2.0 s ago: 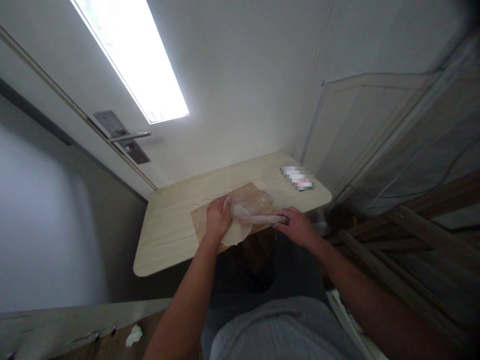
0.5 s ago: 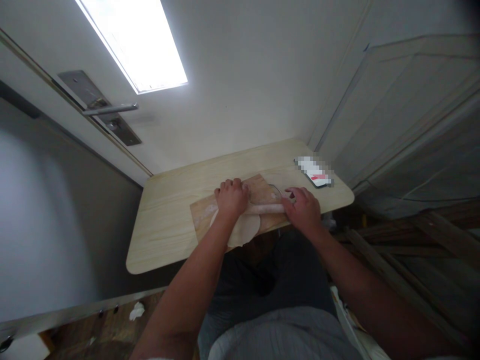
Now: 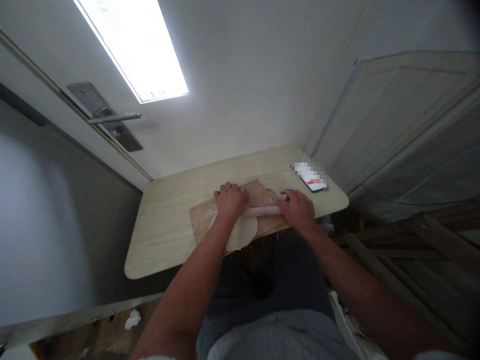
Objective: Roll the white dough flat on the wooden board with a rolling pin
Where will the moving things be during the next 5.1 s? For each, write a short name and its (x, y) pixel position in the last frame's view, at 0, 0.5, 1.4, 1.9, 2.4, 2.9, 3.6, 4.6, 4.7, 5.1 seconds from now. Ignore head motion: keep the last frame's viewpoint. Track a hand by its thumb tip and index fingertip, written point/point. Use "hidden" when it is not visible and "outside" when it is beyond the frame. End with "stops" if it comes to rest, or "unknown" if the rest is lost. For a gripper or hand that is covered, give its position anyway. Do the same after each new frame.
left hand: (243, 188)/(239, 191) (245, 197)/(241, 189) (246, 204)/(239, 192) (244, 195)/(239, 190) (240, 188)/(237, 190) (239, 183)/(236, 188) (251, 188)/(248, 192) (229, 223)/(221, 211) (227, 222)/(221, 211) (228, 206)/(228, 199)
right hand: (280, 199)/(281, 194) (282, 207)/(284, 203) (283, 211)/(284, 202) (279, 201)/(281, 191) (277, 195)/(280, 186) (275, 190)/(278, 182) (278, 202)/(283, 210) (276, 198)/(282, 208) (276, 203)/(283, 213) (277, 207)/(283, 215)

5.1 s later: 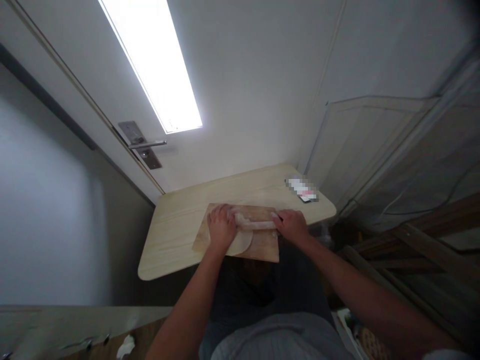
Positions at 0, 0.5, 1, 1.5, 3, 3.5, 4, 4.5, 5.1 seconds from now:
wooden rolling pin: (255, 225) (258, 224) (257, 221) (257, 217) (261, 234) (251, 231) stops
flat white dough: (233, 234) (232, 235) (233, 237) (233, 236) (231, 232) (234, 235) (236, 238) (239, 240) (239, 242)
left hand: (232, 213)/(232, 208) (246, 208)/(244, 202) (245, 204)/(243, 208) (244, 200)/(242, 204) (254, 234)/(247, 220) (231, 229)/(225, 219) (224, 230)/(221, 225) (221, 222)/(225, 219) (237, 215)/(237, 208)
right hand: (274, 214)/(279, 222) (278, 213)/(281, 216) (276, 209)/(280, 213) (274, 204)/(279, 209) (280, 239)/(283, 228) (267, 236)/(272, 231) (272, 236)/(274, 230) (272, 238)/(275, 232) (269, 224)/(271, 214)

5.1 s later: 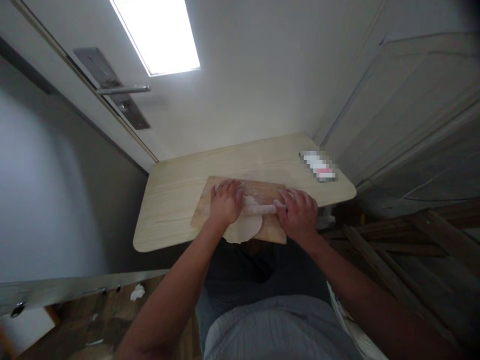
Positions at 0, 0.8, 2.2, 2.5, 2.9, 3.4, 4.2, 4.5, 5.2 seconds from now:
wooden rolling pin: (255, 209) (252, 199) (259, 188) (260, 189) (258, 197) (255, 203) (257, 202) (258, 199) (260, 194)
flat white dough: (241, 220) (240, 218) (245, 208) (241, 206) (237, 204) (239, 205) stops
left hand: (241, 191)/(240, 183) (239, 173)/(236, 171) (251, 227)/(255, 220) (245, 224)/(251, 217) (239, 222)/(246, 215) (228, 201)/(230, 198) (248, 176)/(247, 174) (249, 170)/(245, 176) (251, 165)/(244, 173)
right hand: (277, 203)/(280, 192) (274, 185)/(275, 177) (271, 202)/(270, 197) (272, 204)/(272, 198) (269, 213)/(269, 208) (271, 214)/(271, 206) (275, 206)/(280, 195) (276, 198)/(281, 193) (282, 187)/(285, 195)

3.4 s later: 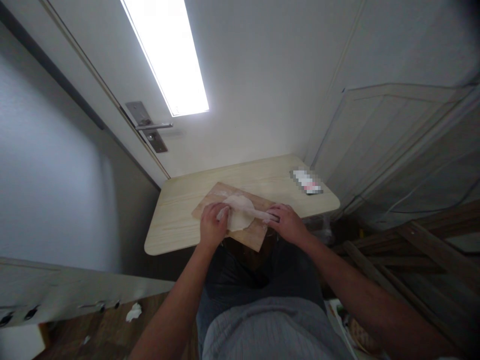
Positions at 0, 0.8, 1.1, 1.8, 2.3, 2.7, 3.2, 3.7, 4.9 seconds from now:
wooden rolling pin: (251, 211) (253, 212) (254, 209) (256, 206) (254, 209) (254, 213) (252, 207) (253, 203) (253, 197)
left hand: (228, 209)/(230, 207) (245, 189)/(245, 188) (247, 184)/(244, 190) (248, 180)/(243, 187) (244, 188)/(243, 192) (241, 196)/(240, 194) (241, 194)/(240, 193) (243, 187)/(241, 189) (246, 179)/(242, 184)
right hand: (265, 221)/(265, 215) (268, 215)/(273, 206) (269, 208)/(274, 204) (274, 199)/(278, 206) (274, 206)/(276, 205) (269, 214)/(274, 207) (266, 211)/(268, 204) (262, 194)/(267, 194) (261, 186)/(265, 185)

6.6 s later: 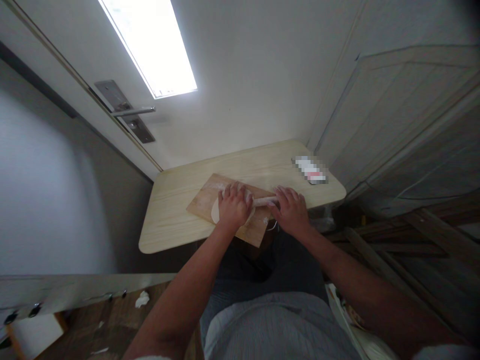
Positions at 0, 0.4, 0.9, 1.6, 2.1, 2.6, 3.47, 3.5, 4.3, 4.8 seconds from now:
wooden rolling pin: (257, 202) (257, 207) (259, 212) (256, 199) (254, 192) (251, 188) (250, 185) (250, 185) (253, 188) (256, 194)
left hand: (251, 197)/(246, 187) (253, 206)/(248, 191) (254, 217)/(249, 198) (250, 191)/(246, 180) (248, 180)/(244, 176) (245, 171)/(242, 173) (243, 164)/(240, 168) (243, 164)/(240, 168) (246, 173)/(244, 174) (252, 186)/(247, 181)
right hand: (269, 204)/(274, 190) (273, 214)/(278, 196) (279, 226)/(281, 206) (267, 196)/(272, 184) (262, 182)/(265, 176) (260, 176)/(262, 171) (258, 172)/(260, 168) (258, 172)/(260, 168) (261, 177)/(263, 172) (265, 187)/(269, 179)

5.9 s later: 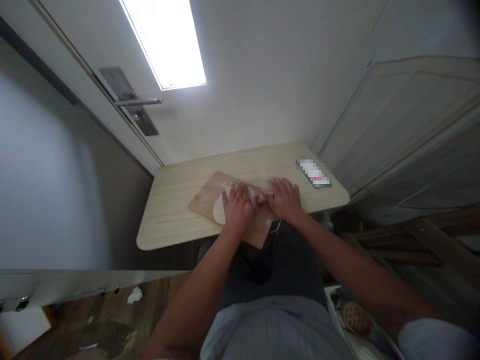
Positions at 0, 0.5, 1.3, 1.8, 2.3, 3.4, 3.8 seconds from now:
wooden rolling pin: (259, 198) (253, 190) (249, 185) (251, 186) (256, 192) (266, 207) (252, 210)
left hand: (257, 197)/(247, 185) (249, 178)/(242, 173) (243, 165)/(240, 166) (244, 172)/(242, 171) (252, 188)/(248, 181) (276, 242)/(264, 210) (251, 244)/(244, 220)
right hand: (265, 192)/(269, 183) (256, 176)/(260, 172) (250, 168)/(256, 165) (254, 173)/(258, 167) (263, 186)/(265, 178) (275, 211)/(274, 202) (267, 215)/(267, 208)

